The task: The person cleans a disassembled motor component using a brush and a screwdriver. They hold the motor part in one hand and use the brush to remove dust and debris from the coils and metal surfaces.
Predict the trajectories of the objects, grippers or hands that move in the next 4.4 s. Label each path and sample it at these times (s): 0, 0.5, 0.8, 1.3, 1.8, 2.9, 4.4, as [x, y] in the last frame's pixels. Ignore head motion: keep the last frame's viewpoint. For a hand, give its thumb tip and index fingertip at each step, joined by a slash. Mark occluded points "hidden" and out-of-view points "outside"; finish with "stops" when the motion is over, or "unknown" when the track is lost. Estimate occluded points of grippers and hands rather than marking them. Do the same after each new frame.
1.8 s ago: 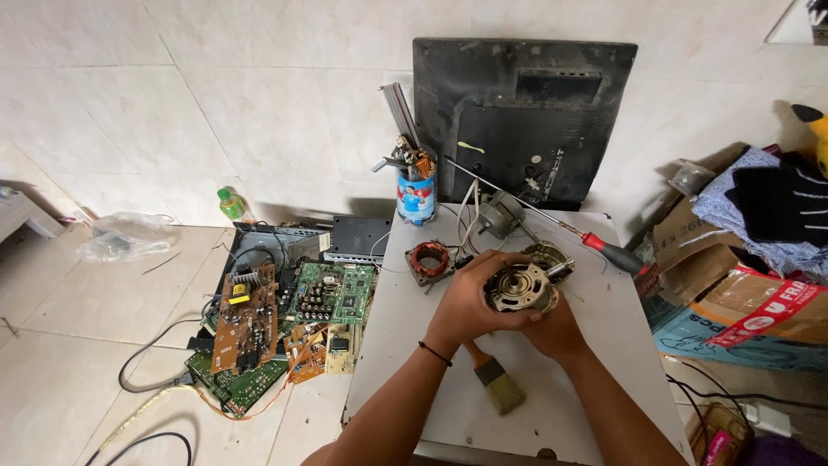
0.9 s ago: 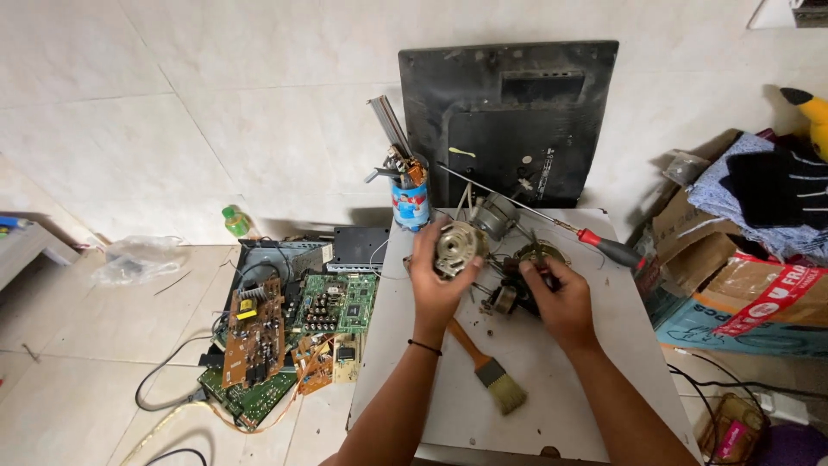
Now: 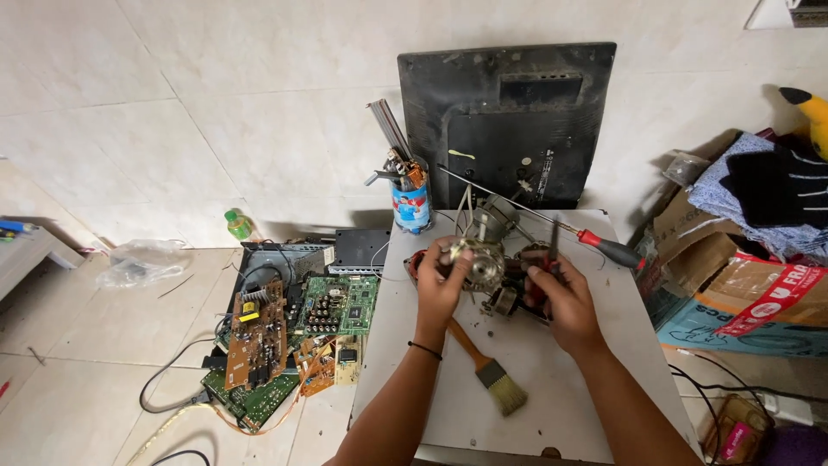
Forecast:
round metal motor end cover: [477, 264] [461, 253] [462, 255] [472, 259] [473, 259] [473, 255] [474, 244]
red-handled pliers: [546, 268] [514, 301] [509, 302] [491, 318] [495, 318] [501, 299] [504, 301]
left hand: [469, 248]/[466, 240] [441, 244]/[441, 237] [441, 242]/[444, 233] [450, 245]/[453, 235] [453, 247]/[453, 237] [473, 249]/[463, 232] [482, 264]/[475, 245]
right hand: [533, 265]/[527, 262] [502, 282]/[496, 319] [497, 287]/[488, 322] [482, 304]/[467, 330] [485, 297]/[476, 337] [484, 299]/[504, 333] [500, 294]/[509, 334]

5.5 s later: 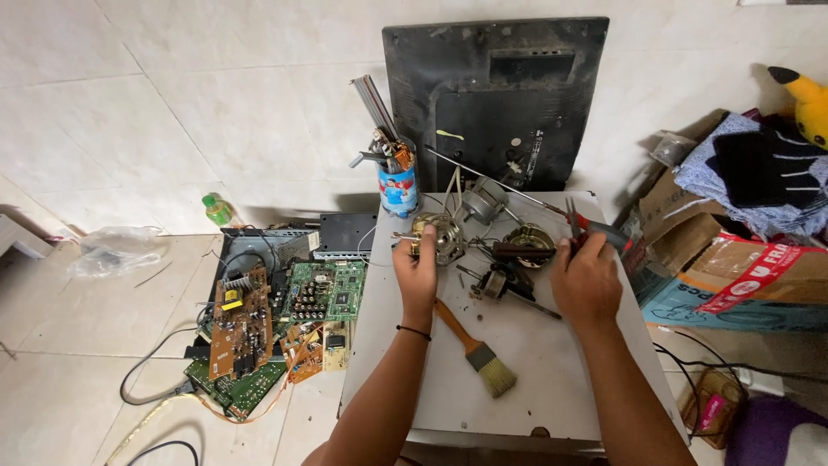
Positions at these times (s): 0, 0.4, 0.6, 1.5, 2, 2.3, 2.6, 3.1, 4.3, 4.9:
round metal motor end cover: [439, 238] [424, 240] [421, 241] [415, 235] [434, 239] [429, 244] [428, 239] [438, 253] [443, 254] [444, 247]
orange-handled paintbrush: [480, 356] [480, 356] [480, 356] [489, 285] [461, 182] [452, 197] [451, 221] [466, 238] [451, 199] [462, 180]
red-handled pliers: [576, 236] [568, 257] [571, 257] [595, 257] stops
left hand: [429, 227]/[433, 258] [411, 225]/[415, 257] [405, 226]/[411, 257] [396, 232]/[411, 243] [407, 235]/[425, 233] [406, 221]/[414, 232] [407, 227]/[421, 243] [409, 227]/[413, 242] [411, 222]/[424, 246] [412, 219]/[434, 243]
right hand: [568, 245]/[588, 243] [563, 264]/[584, 260] [561, 255]/[575, 241] [474, 264]/[484, 262] [454, 192]/[448, 183] [448, 193]/[444, 195] [450, 210]/[441, 215] [458, 229]/[449, 239] [453, 202]/[445, 206] [458, 185]/[450, 181]

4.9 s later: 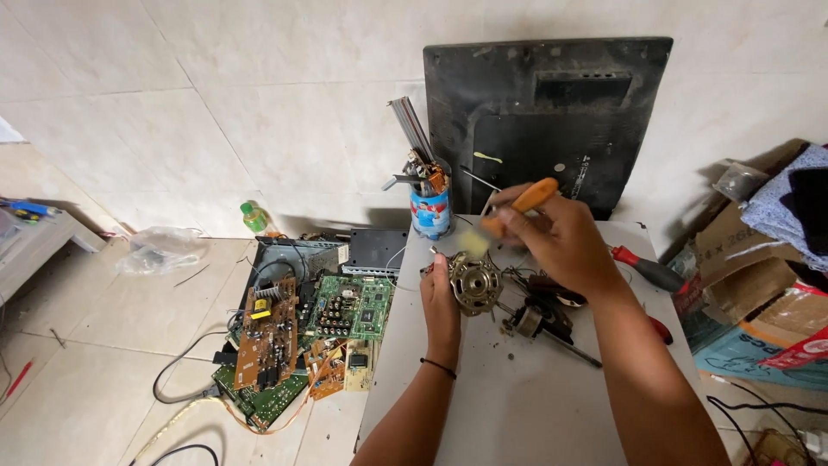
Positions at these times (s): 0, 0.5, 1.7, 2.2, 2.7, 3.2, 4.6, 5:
round metal motor end cover: [475, 283] [477, 275] [481, 271] [477, 277] [465, 273] [470, 275] [485, 266] [483, 272]
orange-handled paintbrush: [499, 220] [537, 215] [536, 213] [510, 229] [513, 248] [519, 222] [532, 209] [502, 257]
left hand: [443, 252]/[464, 278] [503, 273]/[491, 278] [502, 271]/[490, 271] [501, 271]/[487, 277] [491, 270]/[482, 275] [493, 267]/[478, 272] [497, 271]/[487, 281] [507, 270]/[498, 280]
right hand: [495, 224]/[485, 218] [545, 193]/[537, 181] [524, 202]/[522, 196] [512, 216]/[503, 209] [522, 217]/[502, 203] [516, 207]/[513, 199] [520, 227]/[504, 232] [492, 235]/[469, 231]

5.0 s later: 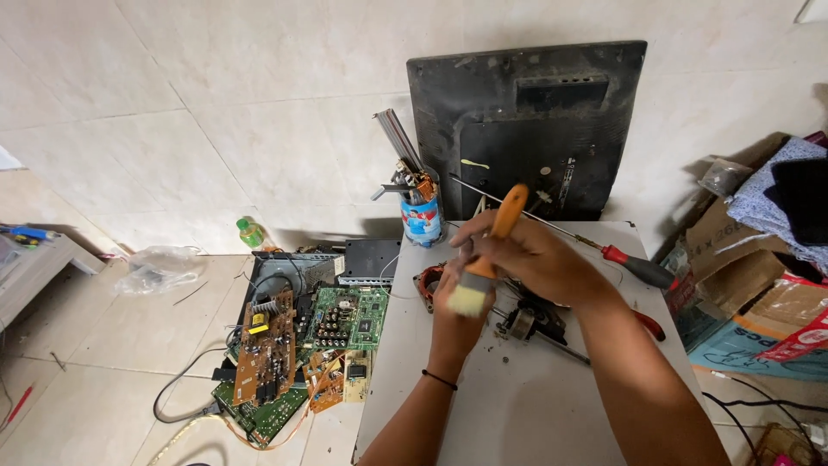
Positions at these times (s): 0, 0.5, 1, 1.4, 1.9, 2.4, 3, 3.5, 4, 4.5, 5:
round metal motor end cover: [472, 274] [470, 280] [483, 278] [479, 279] [481, 288] [474, 284] [478, 278] [483, 277] [474, 270] [474, 275] [477, 278]
orange-handled paintbrush: [486, 258] [511, 245] [516, 218] [522, 230] [508, 233] [502, 225] [500, 223] [504, 220] [531, 219] [509, 238] [516, 241]
left hand: [494, 270]/[486, 281] [488, 276]/[482, 284] [497, 278]/[488, 291] [493, 276]/[481, 294] [499, 279]/[486, 296] [490, 275]/[482, 292] [492, 275]/[485, 291] [496, 276]/[487, 294] [484, 272]/[475, 260] [487, 277]/[474, 261] [496, 276]/[484, 261]
right hand: [475, 237]/[454, 234] [497, 230]/[476, 227] [499, 212]/[483, 209] [505, 219]/[491, 215] [489, 223]/[476, 219] [476, 221]/[466, 217] [481, 220]/[469, 216] [488, 216]/[478, 209] [520, 216]/[509, 207] [497, 242]/[496, 238] [489, 238]/[492, 248]

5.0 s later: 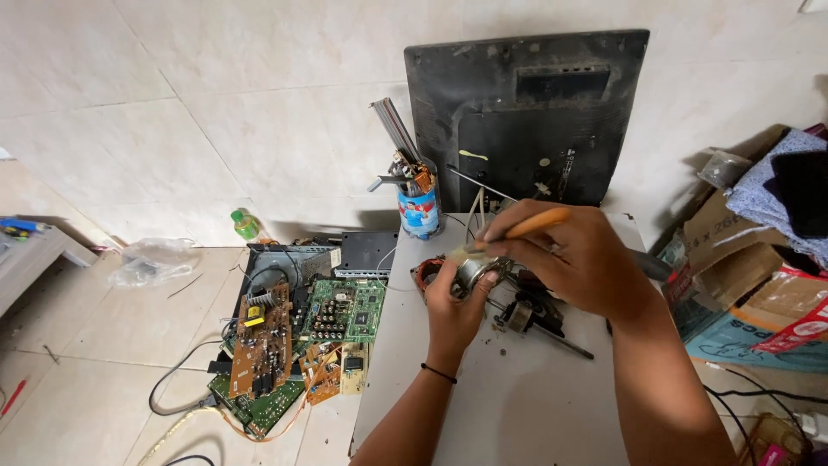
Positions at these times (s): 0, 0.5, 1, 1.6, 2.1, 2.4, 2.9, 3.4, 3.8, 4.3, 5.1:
round metal motor end cover: [475, 271] [473, 269] [473, 270] [465, 275] [470, 276] [469, 276] [471, 276] [457, 279] [458, 272] [460, 272] [493, 263]
orange-handled paintbrush: [515, 233] [508, 212] [503, 215] [512, 208] [526, 200] [511, 209] [510, 211] [503, 220] [495, 225] [518, 205] [577, 207]
left hand: [494, 269]/[482, 254] [491, 270]/[479, 256] [493, 268]/[481, 255] [486, 270]/[468, 276] [488, 269]/[472, 278] [490, 267]/[477, 277] [490, 268]/[477, 277] [478, 263]/[466, 277] [479, 263]/[466, 278] [473, 262]/[465, 276] [478, 272]/[487, 289]
right hand: [488, 231]/[490, 240] [491, 217]/[495, 217] [492, 210]/[492, 207] [505, 193]/[504, 190] [528, 175]/[522, 176] [506, 188]/[501, 181] [499, 193]/[494, 183] [507, 198]/[498, 189] [493, 200]/[484, 195] [510, 188]/[509, 179] [551, 181]/[547, 200]

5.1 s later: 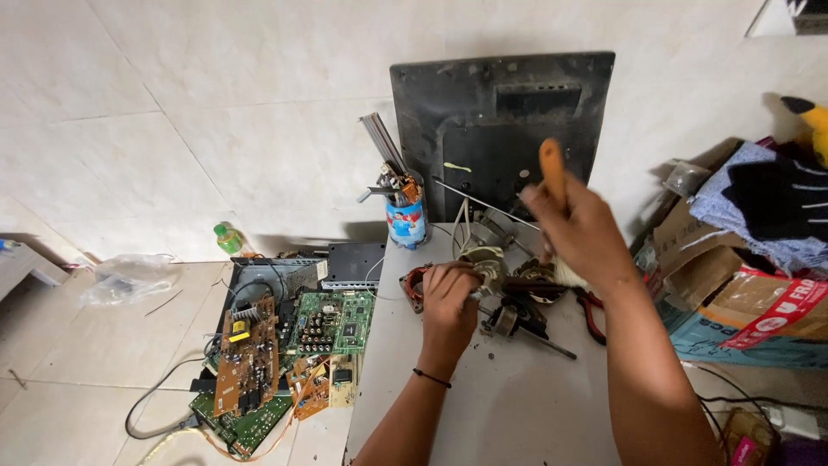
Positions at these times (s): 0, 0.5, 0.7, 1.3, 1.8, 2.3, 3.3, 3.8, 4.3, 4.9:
round metal motor end cover: [483, 268] [486, 269] [492, 265] [436, 281] [444, 287] [458, 300] [461, 302] stops
orange-handled paintbrush: [559, 214] [532, 295] [529, 299] [521, 289] [485, 306] [497, 293] [491, 305] [503, 290] stops
left hand: [468, 277]/[478, 293] [463, 281]/[442, 248] [444, 270]/[438, 244] [394, 260]/[431, 246] [430, 264]/[439, 253] [439, 275]/[452, 265] [455, 257]/[444, 258] [451, 259]/[439, 259] [457, 262]/[443, 263] [459, 262]/[447, 265]
right hand: [535, 190]/[531, 207] [505, 271]/[505, 281] [509, 270]/[511, 281] [523, 268]/[506, 277] [474, 303]/[467, 286] [481, 292]/[475, 284] [482, 302]/[475, 298] [486, 291]/[479, 282] stops

